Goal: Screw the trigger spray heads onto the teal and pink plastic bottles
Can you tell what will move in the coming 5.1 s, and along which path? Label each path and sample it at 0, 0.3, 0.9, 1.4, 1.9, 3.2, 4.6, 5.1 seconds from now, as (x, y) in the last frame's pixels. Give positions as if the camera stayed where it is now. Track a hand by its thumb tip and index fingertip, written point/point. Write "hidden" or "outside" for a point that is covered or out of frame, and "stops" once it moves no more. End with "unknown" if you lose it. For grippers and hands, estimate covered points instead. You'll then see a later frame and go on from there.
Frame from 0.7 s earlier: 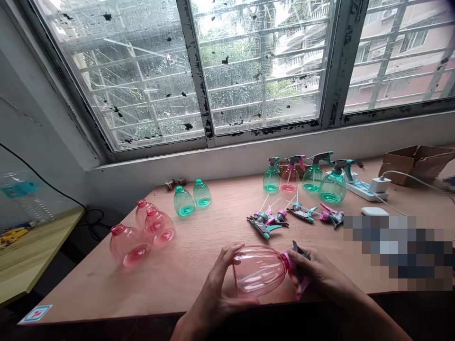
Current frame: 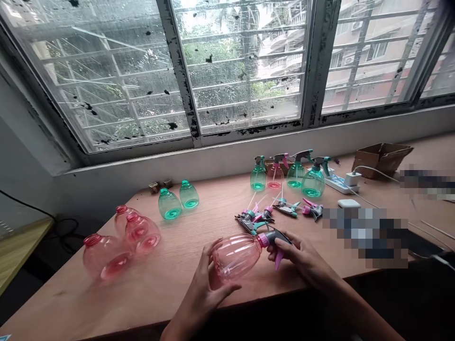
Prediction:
pink spray bottle with pink and grey trigger head: (240, 257) (243, 180) (245, 184) stops
teal plastic bottle: (189, 195) (189, 195) (189, 195) (189, 195) (192, 197) (209, 247) (225, 255) (228, 256)
teal and grey trigger spray head: (246, 224) (246, 224) (246, 224) (246, 224) hidden (281, 235) (277, 244) (274, 245)
left hand: (238, 283)/(220, 240) (234, 270)/(218, 234) (236, 277)/(226, 241) (198, 233)/(189, 214) (197, 184)/(193, 178) (214, 254)/(200, 229) (218, 269)/(201, 234) unknown
right hand: (276, 241)/(269, 238) (265, 168)/(263, 163) (242, 167)/(244, 162) (249, 174)/(253, 162) unknown

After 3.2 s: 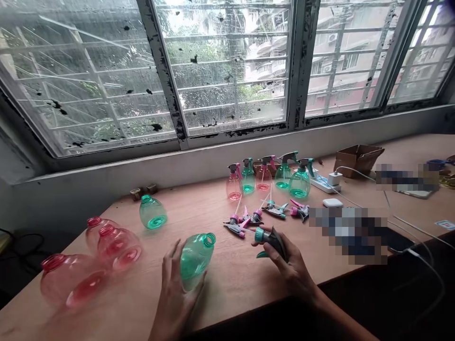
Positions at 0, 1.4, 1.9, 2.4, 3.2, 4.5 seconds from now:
teal plastic bottle: (196, 259) (213, 264) (216, 265) (219, 267) (219, 269) (224, 308)
teal and grey trigger spray head: (271, 242) (268, 252) (265, 253) (261, 253) (266, 273) (280, 307)
left hand: (201, 267)/(185, 241) (206, 282)/(187, 246) unknown
right hand: (268, 242)/(262, 229) (261, 252)/(259, 249) unknown

